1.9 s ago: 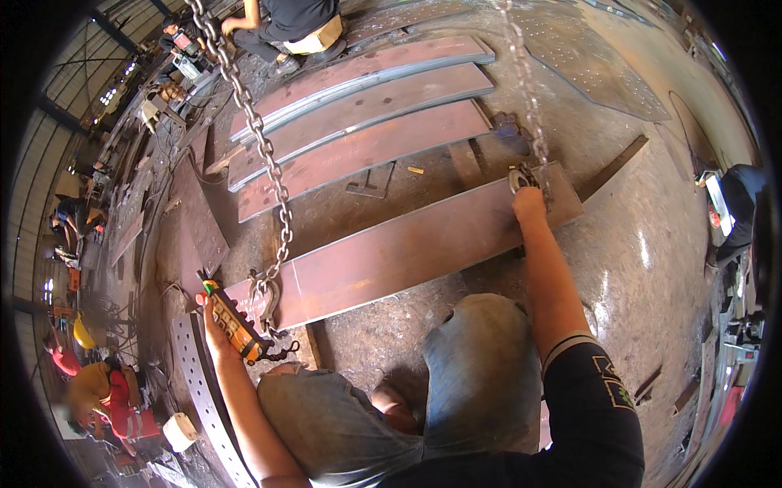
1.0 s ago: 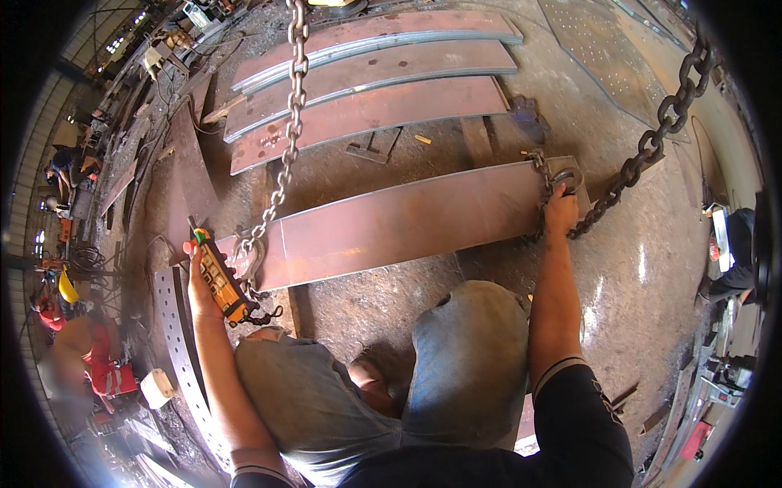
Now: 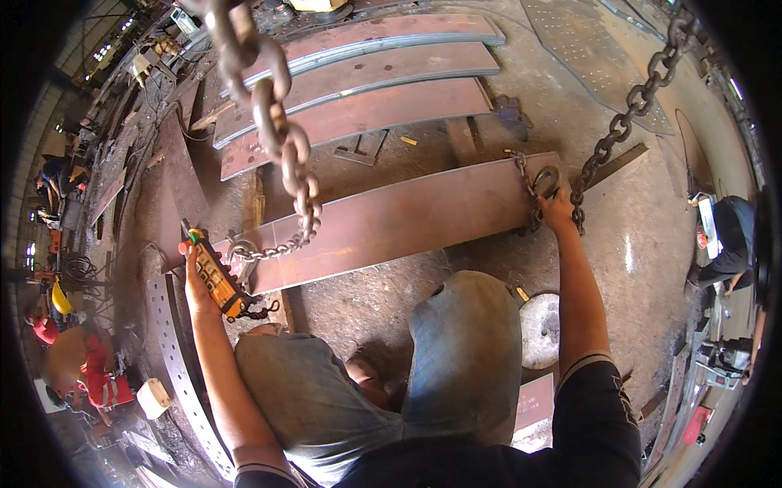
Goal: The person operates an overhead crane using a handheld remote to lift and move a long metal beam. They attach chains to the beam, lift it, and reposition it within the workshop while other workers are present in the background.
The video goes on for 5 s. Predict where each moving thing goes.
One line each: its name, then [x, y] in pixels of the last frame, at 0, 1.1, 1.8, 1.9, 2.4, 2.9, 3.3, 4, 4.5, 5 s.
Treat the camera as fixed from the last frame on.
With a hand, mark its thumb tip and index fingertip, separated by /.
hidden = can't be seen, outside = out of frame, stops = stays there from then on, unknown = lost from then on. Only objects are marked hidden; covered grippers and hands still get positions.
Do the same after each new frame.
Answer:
yellow crane remote control: [216, 274] [226, 273] [277, 219] [311, 204] [376, 218] [379, 213] [384, 203] [474, 149] [485, 151] [483, 149]
steel lifting chain with hook: [291, 152] [291, 152] [291, 152] [291, 152] [291, 152] [291, 152] [291, 152] [220, 81] [210, 83] [179, 100]
steel lifting chain with hook: [617, 128] [492, 82] [356, 43] [356, 43] [356, 43] [356, 43] [356, 43] [356, 43] outside outside
left hand: [190, 245]/[208, 248] [199, 243]/[216, 242] [250, 186]/[257, 177] [285, 172]/[292, 162] [354, 193]/[358, 185] [350, 197]/[358, 185] [351, 207]/[363, 184] [199, 145]/[183, 139] [196, 154]/[201, 162] [159, 159]/[167, 166]
right hand: [541, 197]/[558, 192] [504, 171]/[505, 170] [396, 201]/[407, 186] [385, 191]/[392, 185] [361, 191]/[357, 184] [365, 196]/[367, 172] [369, 185]/[387, 160] [485, 118]/[489, 105] [503, 119]/[500, 114] [502, 120]/[498, 118]

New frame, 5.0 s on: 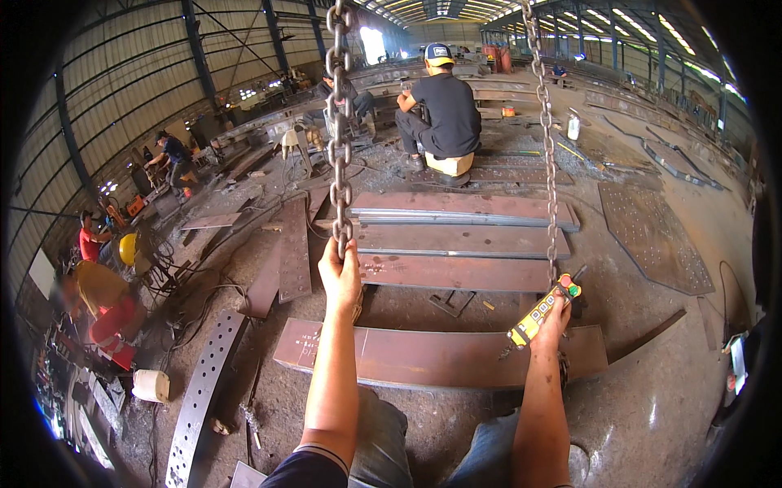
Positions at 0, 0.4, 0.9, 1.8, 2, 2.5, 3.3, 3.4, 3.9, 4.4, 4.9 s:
yellow crane remote control: [542, 312] [542, 312] [535, 311] [567, 271] [589, 236] [590, 269] [588, 266] [589, 266] [585, 261] [575, 265] [587, 262]
steel lifting chain with hook: [341, 201] [323, 190] [314, 178] [275, 190] [263, 181] [284, 184] [259, 178] [263, 177] [286, 175] [278, 176] [267, 177]
steel lifting chain with hook: [551, 195] [568, 196] [557, 192] [580, 182] [584, 174] [597, 174] [603, 199] [602, 204] [597, 195] [588, 196] [602, 213]
left hand: [351, 240]/[353, 248] [335, 215]/[337, 223] [324, 194]/[325, 198] [288, 197]/[291, 200] [276, 192]/[279, 196] [296, 194]/[299, 196] [277, 193]/[279, 200] [276, 192]/[278, 199] [298, 187]/[299, 188] [290, 191]/[290, 192] [280, 190]/[283, 195]
right hand: [558, 293]/[556, 292] [557, 293]/[556, 291] [547, 290]/[546, 289] [577, 252]/[582, 249] [606, 215]/[596, 213] [609, 246]/[599, 239] [603, 243]/[597, 240] [607, 243]/[600, 238] [604, 237]/[598, 233] [590, 239]/[585, 236] [613, 250]/[607, 244]

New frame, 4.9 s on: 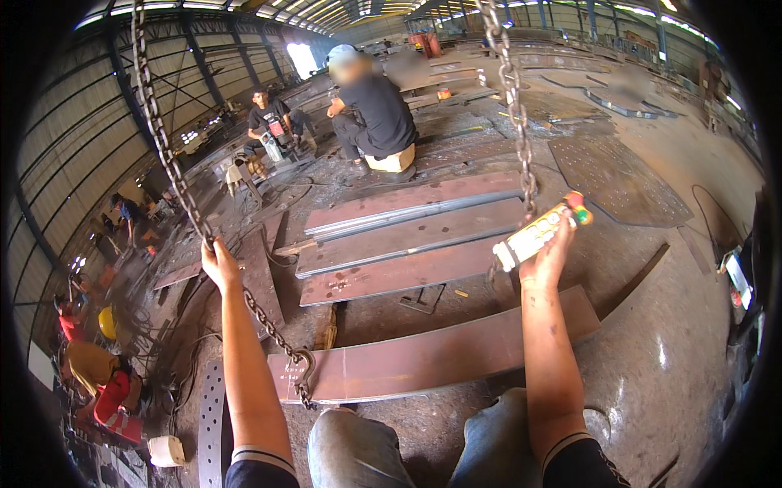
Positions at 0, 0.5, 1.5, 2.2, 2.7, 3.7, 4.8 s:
yellow crane remote control: [540, 232] [472, 243] [387, 304] [397, 298] [412, 315] [426, 302] [549, 246]
steel lifting chain with hook: [202, 228] [220, 223] [215, 228] [214, 230] [209, 231] [202, 236] [194, 234]
steel lifting chain with hook: [528, 183] [416, 135] [467, 165] [467, 165] [467, 165] [467, 165] [540, 181]
left hand: [216, 238]/[221, 241] [235, 233]/[236, 236] [225, 232]/[227, 237] [224, 235]/[227, 240] [220, 237]/[223, 242] [210, 236]/[213, 237] [204, 239]/[209, 240]
right hand: [567, 213]/[559, 207] [479, 230]/[465, 229] [385, 326]/[383, 298] [392, 306]/[397, 282] [401, 285]/[400, 293] [414, 275]/[415, 271] [558, 223]/[555, 223]

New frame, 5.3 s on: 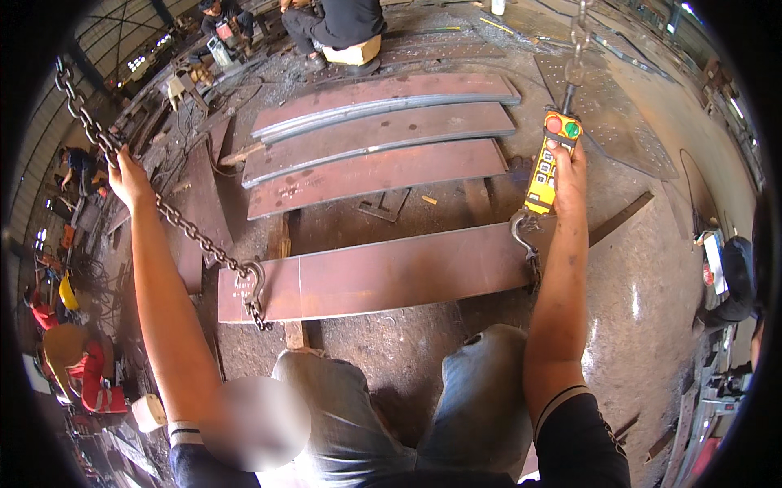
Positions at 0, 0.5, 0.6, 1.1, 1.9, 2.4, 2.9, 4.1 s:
yellow crane remote control: [550, 165] [559, 170] [564, 174] [573, 176] [575, 162] [584, 171] [588, 162] [574, 129]
long reddish steel plate: [393, 273] [393, 273] [393, 273] [386, 273] [389, 239] [382, 233] [394, 218] [407, 221]
steel lifting chain with hook: [153, 199] [152, 215] [152, 218] [158, 213] [166, 196] [174, 227] [124, 188] [105, 249]
steel lifting chain with hook: [568, 104] [578, 106] [588, 106] [596, 101] [576, 144] [579, 122] [600, 61] [620, 36]
left hand: [122, 147]/[126, 152] [112, 156]/[117, 160] [109, 157]/[114, 160] [116, 142]/[121, 150] [114, 127]/[120, 136] [118, 163]/[125, 173] [136, 176]/[138, 186] [178, 174]/[189, 181]
right hand: [547, 141]/[550, 131] [555, 147]/[559, 135] [560, 153]/[564, 139] [586, 149]/[574, 130] [581, 138]/[573, 121] [599, 146]/[583, 122] [621, 149]/[591, 127] [594, 93]/[581, 100]

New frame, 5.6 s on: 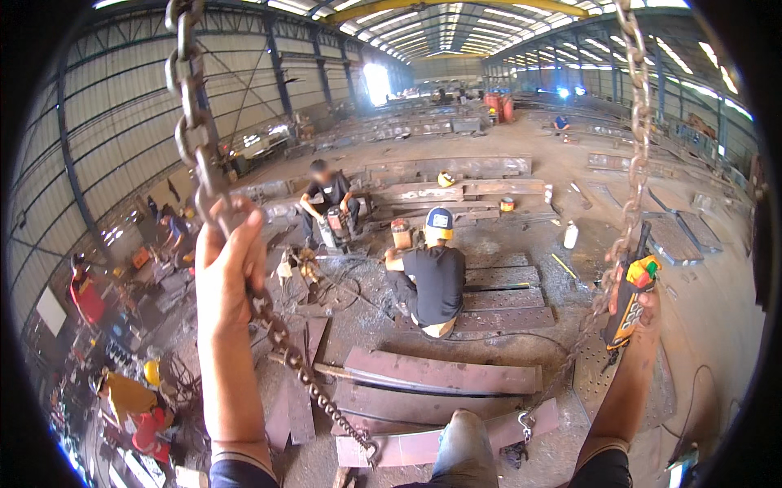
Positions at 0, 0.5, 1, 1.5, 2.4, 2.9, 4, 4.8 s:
yellow crane remote control: [631, 303] [628, 283] [663, 289] [669, 291] [667, 299] [663, 287] [650, 260] [663, 244]
long reddish steel plate: [437, 445] [439, 434] [413, 400] [436, 397] [430, 352] [366, 395] [389, 368] [477, 333]
steel lifting chain with hook: [244, 268] [304, 265] [317, 297] [347, 313] [338, 190] [347, 84] [385, 83] [434, 243]
steel lifting chain with hook: [626, 238] [628, 221] [629, 292] [627, 312] [665, 262] [663, 251] [635, 261] [635, 284]
left hand: [252, 216]/[247, 202] [313, 178]/[309, 175] [306, 155]/[300, 168] [326, 143]/[324, 150] [351, 118]/[341, 122] [369, 103]/[361, 100] [398, 97]/[391, 94] [454, 94]/[450, 95]
right hand: [641, 299]/[619, 269] [629, 273]/[627, 240] [671, 274]/[658, 238] [679, 277]/[671, 248] [671, 283]/[668, 263] [631, 243]/[634, 233] [612, 232]/[619, 222] [661, 226]/[666, 213]

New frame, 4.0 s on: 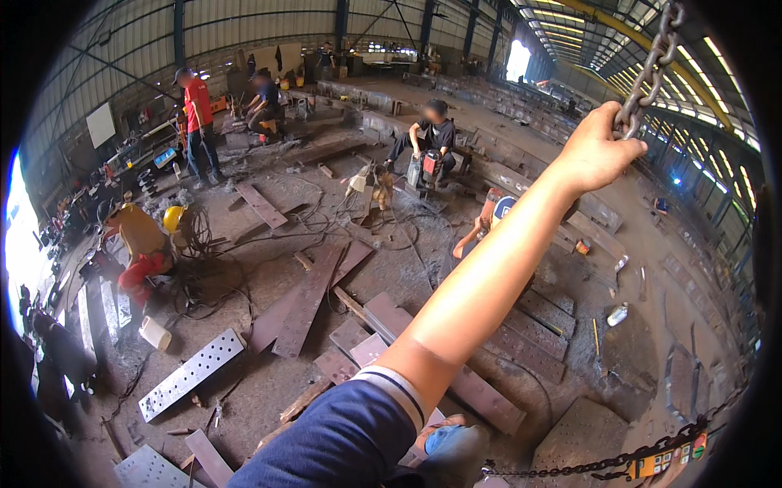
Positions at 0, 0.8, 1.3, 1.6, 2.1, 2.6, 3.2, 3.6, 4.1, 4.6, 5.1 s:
yellow crane remote control: [666, 457] [683, 446] [578, 487] outside outside outside outside outside outside outside outside
long reddish steel plate: [422, 415] [519, 430] [441, 397] [486, 440] outside outside outside outside hidden hidden hidden
steel lifting chain with hook: [633, 112] [553, 329] [664, 353] [705, 359] hidden [660, 465] [695, 450] hidden hidden hidden hidden
steel lifting chain with hook: [660, 447] [644, 454] [630, 467] [616, 487] hidden hidden hidden hidden hidden hidden hidden
left hand: [641, 148]/[629, 130] [688, 196]/[683, 192] unknown
right hand: [670, 411]/[680, 401] [694, 433]/[705, 424] [595, 475]/[603, 470] [499, 484]/[503, 479] outside outside outside outside outside outside outside

